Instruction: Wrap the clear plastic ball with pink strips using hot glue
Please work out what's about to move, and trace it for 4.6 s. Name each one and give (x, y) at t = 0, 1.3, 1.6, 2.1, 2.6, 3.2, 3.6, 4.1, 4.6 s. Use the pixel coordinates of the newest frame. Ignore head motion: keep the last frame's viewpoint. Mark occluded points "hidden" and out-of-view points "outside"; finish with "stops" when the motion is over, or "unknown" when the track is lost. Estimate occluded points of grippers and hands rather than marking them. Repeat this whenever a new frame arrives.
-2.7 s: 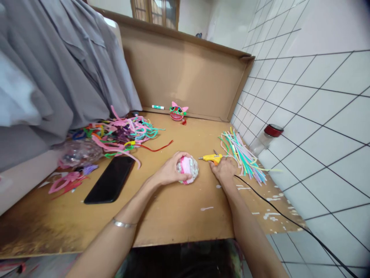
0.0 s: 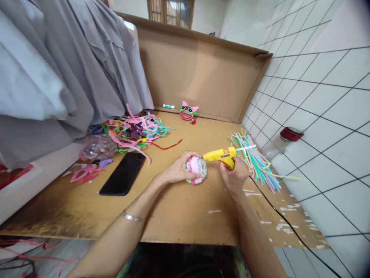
yellow hot glue gun: (221, 156) (221, 156) (221, 156) (221, 157) (221, 157) (220, 157) (221, 157) (221, 156) (229, 153)

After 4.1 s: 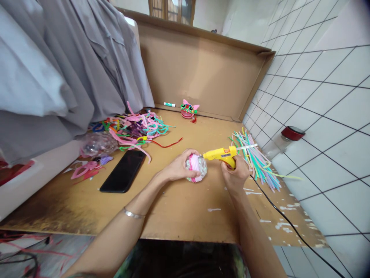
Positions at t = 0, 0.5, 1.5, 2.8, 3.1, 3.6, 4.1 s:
yellow hot glue gun: (222, 154) (229, 152) (224, 161) stops
light pink pipe cleaner: hidden hidden hidden hidden (254, 174) (224, 222) (226, 224)

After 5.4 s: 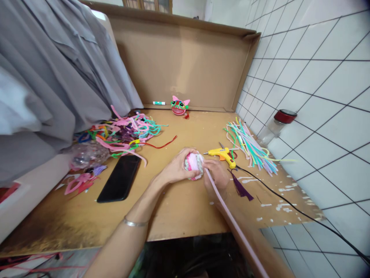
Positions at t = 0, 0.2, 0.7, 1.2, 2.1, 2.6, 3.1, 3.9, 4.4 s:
light pink pipe cleaner: (231, 217) (218, 220) (220, 221) stops

